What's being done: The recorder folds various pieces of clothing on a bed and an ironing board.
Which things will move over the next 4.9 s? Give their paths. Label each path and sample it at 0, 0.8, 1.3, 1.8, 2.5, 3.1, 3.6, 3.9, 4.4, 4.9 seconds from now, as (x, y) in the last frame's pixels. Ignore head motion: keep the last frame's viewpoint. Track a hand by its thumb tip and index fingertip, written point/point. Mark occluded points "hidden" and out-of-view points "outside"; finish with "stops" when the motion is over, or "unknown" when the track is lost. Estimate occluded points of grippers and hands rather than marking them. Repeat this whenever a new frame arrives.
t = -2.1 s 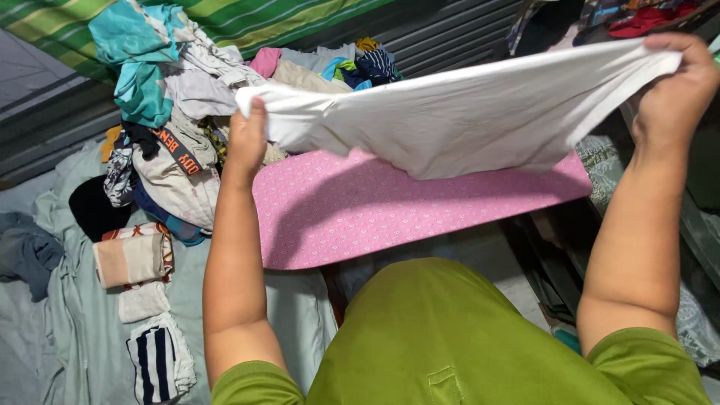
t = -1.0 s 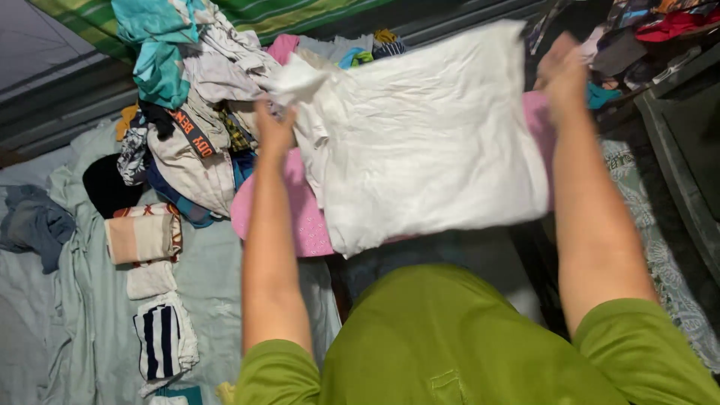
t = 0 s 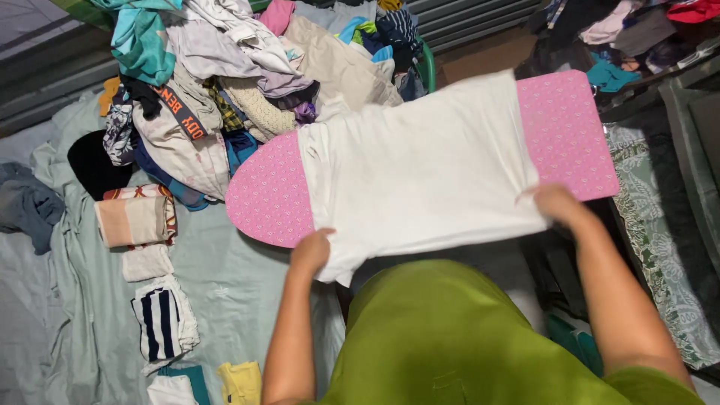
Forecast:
white T-shirt: (414, 180) (424, 171) (414, 171) (424, 175) (418, 81) (411, 131) (420, 144) (424, 147) (437, 144) (441, 142)
left hand: (323, 241)/(333, 231) (325, 178)/(314, 171) (283, 181)/(279, 166) (294, 185)/(301, 176) (181, 31)/(176, 34) (282, 199)/(283, 186) (290, 222)/(289, 204) (293, 225)/(293, 208) (367, 197)/(367, 184) (403, 202)/(396, 178)
right hand: (541, 200)/(520, 201) (517, 169)/(537, 156) (526, 127)/(534, 122) (539, 159)/(537, 157) (645, 24)/(632, 20) (544, 146)/(550, 128) (559, 164)/(562, 145) (561, 174)/(565, 156) (497, 163)/(492, 156) (490, 180)/(498, 151)

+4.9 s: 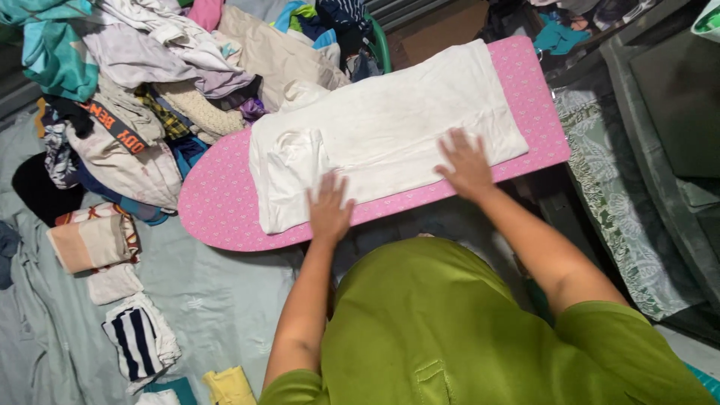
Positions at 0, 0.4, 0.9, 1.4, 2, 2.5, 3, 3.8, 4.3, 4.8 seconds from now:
white T-shirt: (382, 135) (385, 136) (378, 143) (389, 149) (391, 155) (378, 155) (378, 154) (383, 145) (376, 143) (364, 142)
left hand: (353, 200)/(343, 176) (324, 205)/(307, 188) (322, 217)/(303, 198) (291, 201)/(285, 193) (301, 204)/(296, 184) (297, 205)/(291, 182) (295, 205)/(290, 183) (276, 150)/(268, 144) (271, 158)/(266, 151) (268, 197)/(269, 193)
right hand: (436, 168)/(441, 138) (471, 143)/(481, 119) (461, 150)/(471, 119) (429, 137)/(431, 123) (294, 164)/(293, 157) (270, 159)/(286, 154) (266, 156)/(282, 149) (315, 150)/(318, 142) (314, 148)/(311, 138) (325, 186)/(322, 179)

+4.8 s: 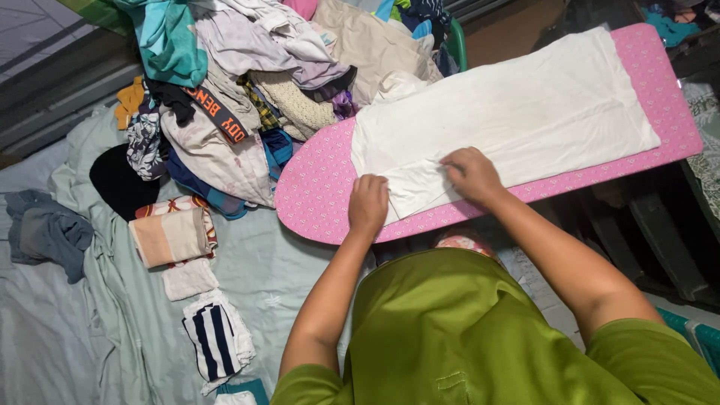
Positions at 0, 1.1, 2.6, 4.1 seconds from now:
white T-shirt: (501, 124) (520, 125) (512, 143) (521, 167)
left hand: (384, 184)/(383, 180) (371, 147)/(356, 145) (372, 100)/(371, 102) (394, 203)/(390, 207)
right hand: (448, 172)/(444, 165) (458, 166)/(450, 160) (596, 50)/(600, 41) (524, 152)/(520, 143)

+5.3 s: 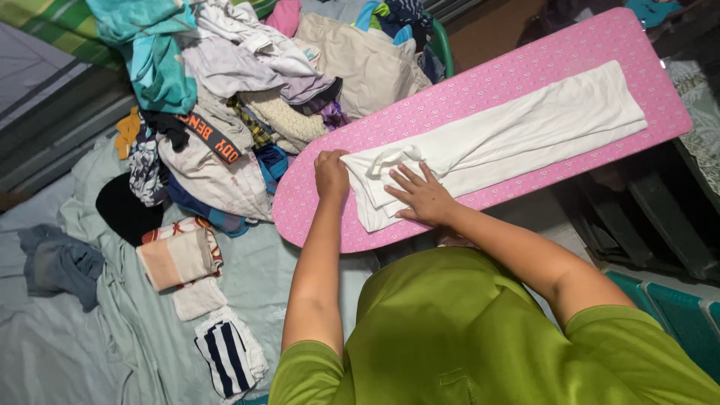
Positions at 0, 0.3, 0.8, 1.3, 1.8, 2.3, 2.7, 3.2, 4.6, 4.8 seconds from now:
white T-shirt: (493, 144) (507, 148) (480, 157) (497, 147) (500, 147) (502, 148) (496, 146) (494, 150) (413, 180) (407, 182)
left hand: (340, 161)/(347, 155) (382, 156)/(383, 147) (453, 178)/(456, 174) (465, 167)/(466, 164) (474, 164)/(474, 153) (479, 162)/(462, 131) (489, 161)/(480, 145) (493, 163)/(488, 152) (364, 203)/(339, 200) (377, 204)/(357, 204)
right hand: (396, 217)/(385, 186) (425, 191)/(423, 165) (608, 129)/(617, 121) (638, 111)/(644, 109) (639, 110)/(649, 97) (563, 118)/(576, 87) (601, 105)/(621, 78) (607, 113)/(605, 101) (465, 159)/(479, 145) (452, 164)/(451, 162)

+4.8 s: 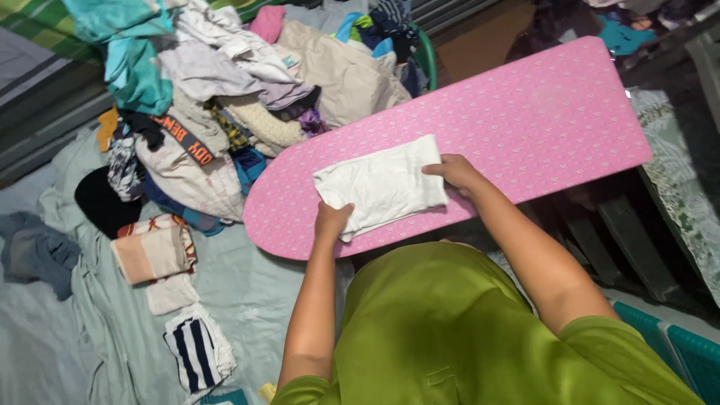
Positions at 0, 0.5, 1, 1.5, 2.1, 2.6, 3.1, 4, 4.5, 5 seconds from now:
white T-shirt: (380, 186) (470, 157) (481, 149) (471, 156) (467, 153) (460, 157) (441, 164) (454, 168) (459, 161) (400, 188)
left hand: (350, 205)/(332, 204) (412, 174)/(393, 157) (472, 152)/(476, 136) (441, 160)/(422, 135) (499, 172)/(497, 142) (412, 144)/(430, 138) (412, 152)/(415, 154) (466, 163)/(451, 139) (438, 164)/(416, 150) (368, 183)/(403, 171)
right hand: (424, 171)/(424, 168) (525, 134)/(523, 113) (491, 143)/(489, 130) (481, 152)/(490, 119) (519, 141)/(540, 123) (488, 145)/(489, 118) (424, 189)/(421, 153) (455, 162)/(456, 136) (469, 154)/(485, 125) (429, 203)/(408, 182)

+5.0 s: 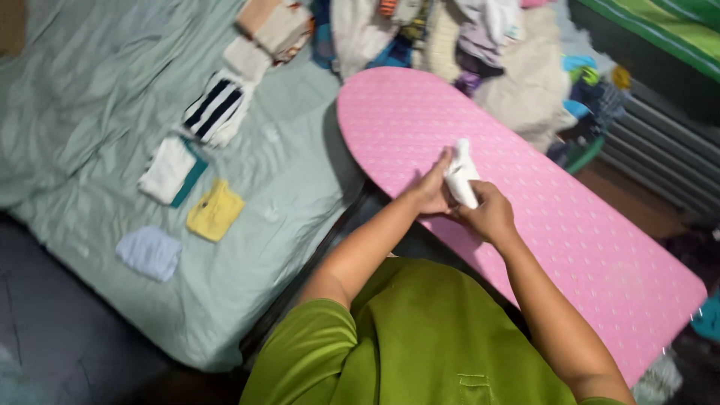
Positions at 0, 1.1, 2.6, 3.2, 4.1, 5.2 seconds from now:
white T-shirt: (461, 177) (254, 185) (168, 153) (165, 178) hidden hidden
pale lavender garment: (481, 28) (481, 28) (481, 28) (481, 28) (481, 28) outside
left hand: (447, 148)/(475, 174) (246, 200)/(255, 192) (206, 154)/(190, 144) (248, 149)/(229, 140) (391, 142)/(394, 127) (416, 121)/(412, 97)
right hand: (461, 210)/(469, 182) (264, 170)/(276, 172) (223, 157)/(218, 142) (281, 134)/(280, 124) (443, 93)/(446, 84) outside

